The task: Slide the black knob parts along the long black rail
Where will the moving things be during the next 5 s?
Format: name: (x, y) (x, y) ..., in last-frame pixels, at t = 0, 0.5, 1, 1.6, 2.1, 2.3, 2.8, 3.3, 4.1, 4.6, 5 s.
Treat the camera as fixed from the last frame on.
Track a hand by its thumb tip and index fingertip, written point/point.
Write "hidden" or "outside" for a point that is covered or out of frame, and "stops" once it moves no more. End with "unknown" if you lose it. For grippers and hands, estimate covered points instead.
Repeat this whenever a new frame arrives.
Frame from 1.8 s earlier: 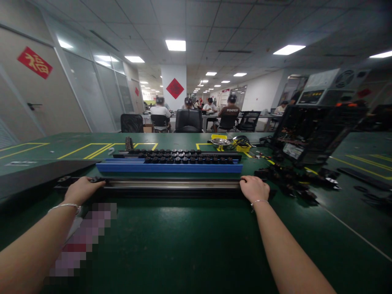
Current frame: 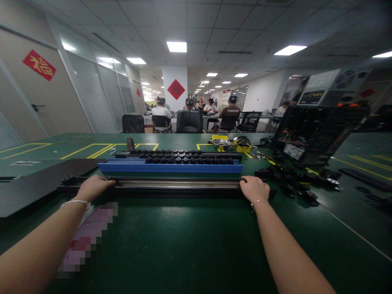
black knob slider: (108, 178) (112, 178) (116, 178) (121, 179) (122, 179) (122, 179) (124, 178) stops
left hand: (116, 181)/(106, 189) (120, 181)/(111, 187) (123, 181)/(115, 186) (128, 182)/(117, 188) unknown

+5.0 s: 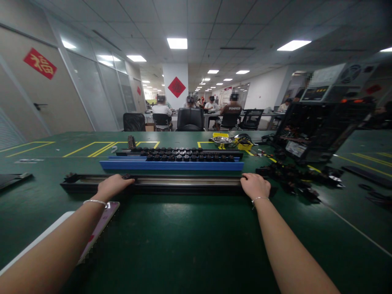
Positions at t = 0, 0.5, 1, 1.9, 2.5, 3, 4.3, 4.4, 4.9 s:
black knob slider: (127, 176) (133, 177) (137, 176) (139, 177) (141, 176) (146, 177) (150, 178) stops
left hand: (135, 178)/(124, 185) (139, 179)/(127, 185) (143, 179)/(133, 184) (145, 179)/(135, 184) (148, 179)/(136, 183) (151, 179)/(138, 182) (154, 179)/(144, 180) stops
right hand: (244, 178)/(241, 176) (245, 178)/(241, 175) (244, 178)/(241, 175) (245, 178)/(242, 175) (245, 178)/(242, 175) (244, 178)/(242, 175) (241, 178)/(238, 176) (241, 179)/(238, 176) (234, 179)/(232, 176)

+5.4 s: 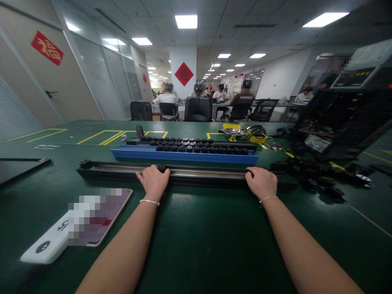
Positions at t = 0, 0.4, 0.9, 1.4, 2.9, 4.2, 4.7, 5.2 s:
black knob slider: (162, 168) (162, 168) (162, 169) (164, 169) (170, 170) (174, 170) (176, 169) (178, 170)
left hand: (167, 169)/(158, 170) (166, 169)/(158, 170) (167, 169)/(159, 171) (168, 169)/(160, 170) (173, 170)/(167, 171) (177, 170)/(171, 170) (178, 170)/(173, 169) (179, 170)/(175, 170)

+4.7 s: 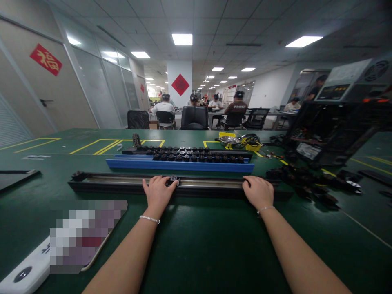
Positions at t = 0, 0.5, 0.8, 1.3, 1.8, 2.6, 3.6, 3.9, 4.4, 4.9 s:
black knob slider: (173, 180) (176, 180) (177, 180) (179, 180) (181, 180) (183, 180) (189, 181) (190, 181) stops
left hand: (175, 181)/(170, 180) (176, 181)/(172, 180) (177, 182)/(173, 180) (178, 181)/(176, 182) (178, 182)/(178, 182) (182, 184)/(181, 183) (184, 187)/(185, 186) (185, 187)/(186, 185) stops

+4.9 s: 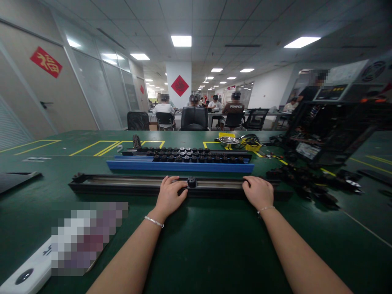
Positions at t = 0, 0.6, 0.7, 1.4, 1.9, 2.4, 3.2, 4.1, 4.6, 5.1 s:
black knob slider: (192, 182) (194, 182) (194, 182) (196, 182) (196, 182) (197, 182) (199, 181) (201, 182) (203, 181) (207, 182)
left hand: (186, 190)/(188, 186) (187, 191)/(190, 187) (187, 191)/(191, 186) (189, 193)/(192, 186) (190, 193)/(193, 186) (190, 194)/(194, 186) (191, 196)/(195, 186) (193, 196)/(198, 186) (194, 197)/(200, 187) (197, 199)/(203, 187)
right hand: (247, 182)/(243, 179) (247, 182)/(243, 180) (247, 182)/(243, 179) (247, 182)/(243, 180) (247, 182)/(243, 180) (247, 182)/(243, 180) (247, 182)/(243, 180) (217, 183)/(214, 179) (207, 183)/(207, 177) (205, 183)/(206, 179)

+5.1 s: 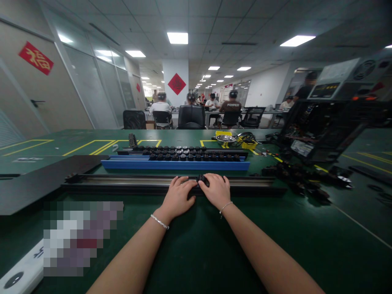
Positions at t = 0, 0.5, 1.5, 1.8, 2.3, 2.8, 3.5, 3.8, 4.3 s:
black knob slider: (203, 180) (204, 179) (206, 180) (207, 180) (209, 181) (211, 180) (212, 180) (213, 180) (216, 180)
right hand: (201, 181)/(202, 177) (202, 181)/(203, 177) (204, 181)/(206, 178) (205, 180)/(207, 177) (207, 180)/(208, 179) (209, 180)/(210, 180) (210, 180)/(212, 178) (211, 181)/(213, 179) (214, 180)/(216, 182)

